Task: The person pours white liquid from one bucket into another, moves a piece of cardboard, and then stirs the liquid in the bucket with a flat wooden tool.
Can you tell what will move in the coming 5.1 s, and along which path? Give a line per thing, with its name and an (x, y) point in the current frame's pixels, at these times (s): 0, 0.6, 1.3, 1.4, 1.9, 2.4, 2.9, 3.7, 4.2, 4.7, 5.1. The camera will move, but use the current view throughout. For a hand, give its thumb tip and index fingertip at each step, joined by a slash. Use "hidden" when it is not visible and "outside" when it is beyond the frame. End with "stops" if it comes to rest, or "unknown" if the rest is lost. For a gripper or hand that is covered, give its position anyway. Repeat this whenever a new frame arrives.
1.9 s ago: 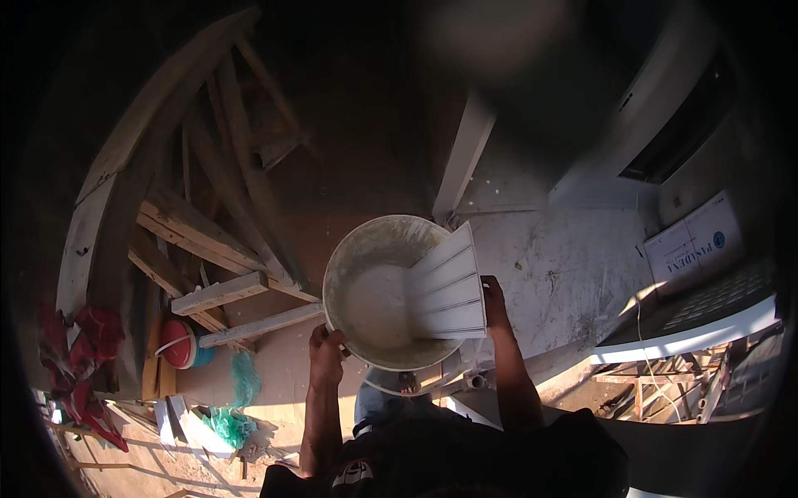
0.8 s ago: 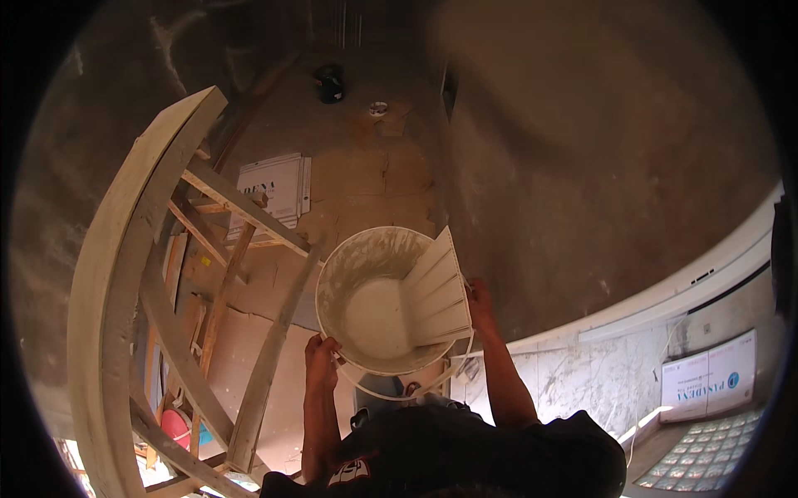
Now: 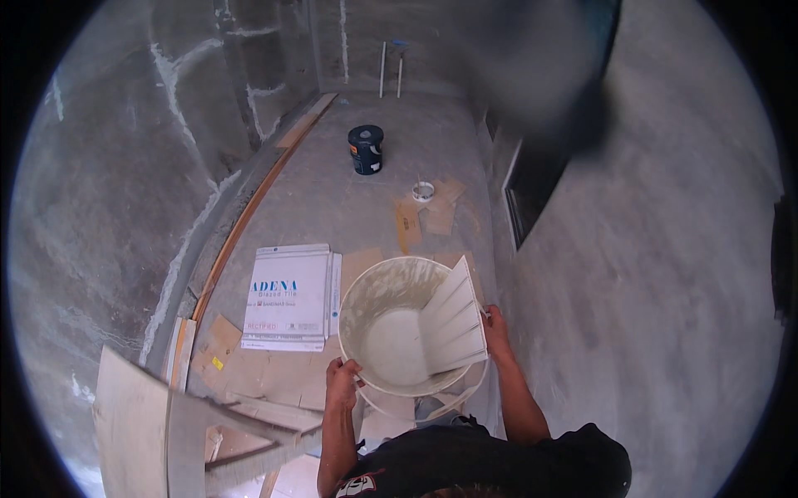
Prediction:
white and teal paint bucket: (407, 326) (373, 204) (387, 130) (386, 128) (397, 120) (402, 125) (405, 141) (406, 141) (398, 140) stops
ribbed white flat panel: (454, 320) (406, 193) (409, 125) (408, 123) (408, 111) (412, 118) (403, 134) (409, 137) stops
round dark bucket lid: (365, 134) (365, 134) (365, 134) (365, 134) (365, 134) (365, 134) (365, 134) (365, 134) (365, 134) (361, 150) (363, 145)
left hand: (357, 366)/(356, 358) (335, 227)/(334, 228) (356, 131)/(356, 134) (356, 125)/(356, 129) (372, 115)/(372, 119) (379, 118)/(380, 121) (388, 128)/(389, 130) (391, 134)/(392, 135) (377, 131)/(375, 132) (346, 145)/(342, 148) (344, 144)/(343, 146)
right hand: (479, 312)/(481, 309) (420, 185)/(429, 188) (423, 126)/(429, 129) (421, 126)/(427, 129) (424, 116)/(428, 116) (425, 121)/(428, 125) (425, 142)/(426, 147) (403, 136)/(410, 141) (408, 139)/(415, 139) (386, 134)/(390, 136) (378, 148)/(383, 148)

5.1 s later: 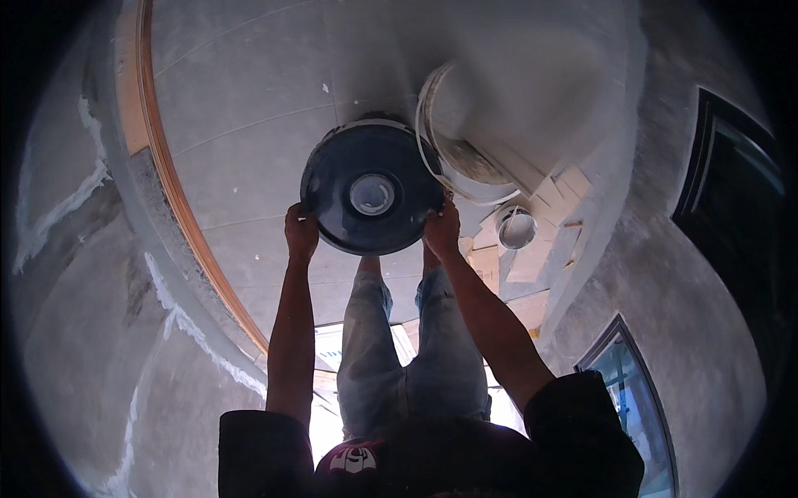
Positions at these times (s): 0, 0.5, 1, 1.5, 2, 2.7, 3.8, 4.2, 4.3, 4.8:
round dark bucket lid: (372, 192) (332, 236) (445, 309) (476, 251) (467, 199) (465, 177) stops
left hand: (311, 214)/(306, 205) (267, 276)/(257, 263) (379, 291)/(386, 279) (404, 277)/(403, 263) (370, 275)/(367, 263) (372, 269)/(366, 257) (316, 266)/(308, 248) (315, 318)/(305, 302) (326, 327)/(316, 311) (310, 331)/(303, 317)
right hand: (431, 212)/(442, 196) (402, 256)/(415, 236) (514, 319)/(494, 302) (493, 283)/(496, 272) (472, 232)/(477, 226) (463, 239)/(463, 236) (422, 342)/(422, 338) (437, 343)/(439, 337) (444, 346)/(446, 341) (457, 348)/(458, 341)

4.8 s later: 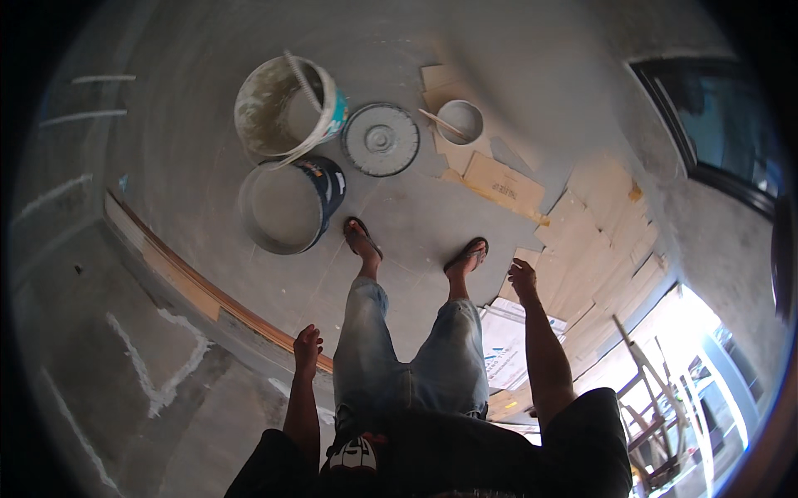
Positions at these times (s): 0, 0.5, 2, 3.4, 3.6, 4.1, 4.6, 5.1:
dark Jotun paint bucket: (291, 204) (291, 204) (291, 204) (291, 204) (291, 204) (291, 204) (282, 237) (282, 239)
left hand: (317, 330)/(316, 325) (268, 321)/(280, 322) (269, 253)/(290, 242) (273, 272)/(293, 261) (276, 275)/(299, 269) (274, 265)/(281, 263) (280, 277)/(295, 275) (286, 271)/(301, 265)
right hand: (512, 267)/(512, 259) (388, 235)/(390, 223) (306, 156)/(304, 148) (275, 252)/(268, 241) (280, 271)/(277, 260) (280, 280)/(274, 263) (266, 279)/(279, 279) (272, 272)/(285, 276)

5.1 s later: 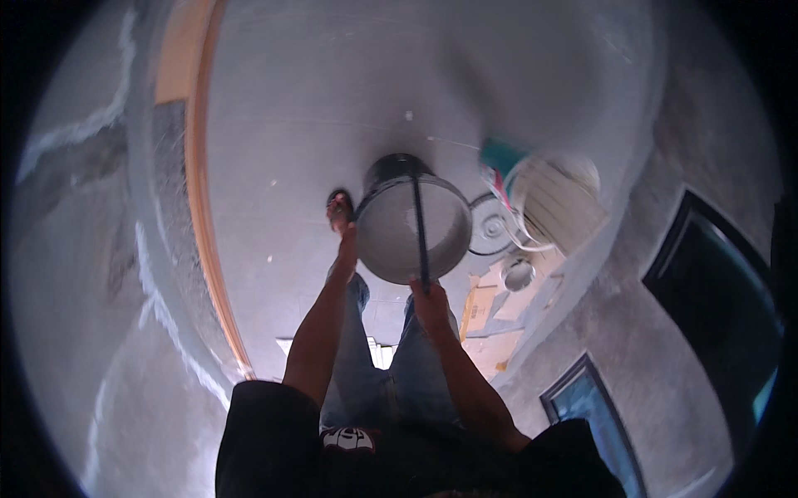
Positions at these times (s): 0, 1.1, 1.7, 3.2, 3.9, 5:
dark Jotun paint bucket: (410, 222) (405, 205) stops
flattened brown cardboard sheet: hidden (413, 366) (413, 366) (413, 366) (409, 349) (402, 371)
left hand: (355, 225)/(360, 226) (425, 414)/(435, 407) (392, 430)/(396, 418) (407, 385)/(401, 373) (368, 370)/(356, 358) (310, 374)/(300, 362)
right hand: (413, 277)/(415, 290) (451, 265)/(475, 226) (292, 407)/(280, 393) (376, 367)/(378, 365) (402, 329)/(407, 333) (409, 387)/(411, 388)

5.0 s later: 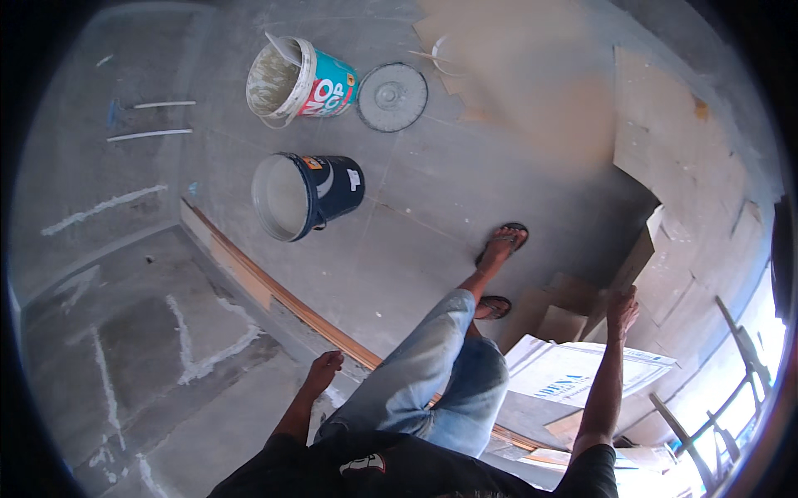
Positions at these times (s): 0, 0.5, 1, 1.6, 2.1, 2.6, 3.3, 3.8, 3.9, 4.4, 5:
dark Jotun paint bucket: (307, 195) (307, 195) (307, 195) (307, 195) (307, 195) (307, 195) (314, 203) (312, 206) (314, 212) (306, 239) (311, 239)
flattened brown cardboard sheet: (617, 280) (592, 261) (475, 174) (399, 205) (387, 200) (374, 172) stops
left hand: (342, 357)/(342, 354) (322, 359)/(324, 354) (285, 324)/(288, 318) (343, 307)/(349, 295) (276, 266)/(292, 268) (260, 217)/(281, 223) (268, 204)/(285, 208) (266, 202)/(282, 209) (265, 203)/(279, 211) (260, 217)/(268, 226) (335, 173)/(336, 168)
right hand: (619, 288)/(627, 286) (586, 320)/(591, 310) (476, 263)/(473, 247) (397, 253)/(397, 234) (371, 212)/(375, 196) (341, 201)/(357, 203) (330, 168)/(343, 180) (327, 183)/(337, 197) (329, 195)/(337, 208) (323, 252)/(321, 259) (367, 199)/(377, 195)

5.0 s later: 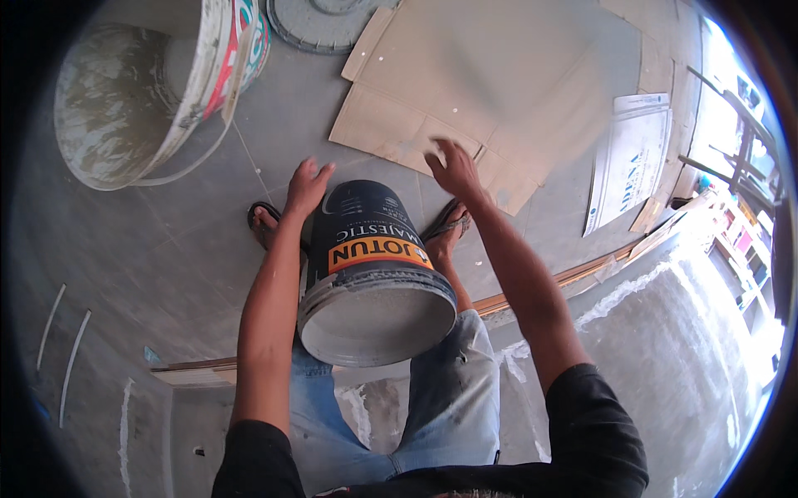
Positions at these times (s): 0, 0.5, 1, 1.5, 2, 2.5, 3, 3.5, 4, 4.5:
dark Jotun paint bucket: (373, 274) (373, 274) (373, 274) (373, 274) (372, 277) (371, 278) (383, 290) (444, 230) (467, 193) (467, 193)
flattened brown cardboard sheet: (449, 106) (436, 94) (454, 89) (382, 92) (422, 66) stops
left hand: (328, 164)/(311, 159) (317, 55)/(321, 59) (302, 34)/(300, 37) (282, 148)/(287, 154) (289, 301)/(300, 298) (288, 313)/(299, 302) (292, 315)/(304, 303) (337, 244)/(351, 242) (357, 189)/(373, 188) (168, 148)/(214, 157)
right hand: (428, 157)/(433, 141) (354, 100)/(346, 91) (366, 121)/(361, 114) (305, 156)/(297, 145) (455, 268)/(446, 281) (449, 273)/(438, 277) (475, 288)/(461, 296) (544, 217)/(526, 229) (557, 169)/(536, 177) (580, 244)/(572, 239)

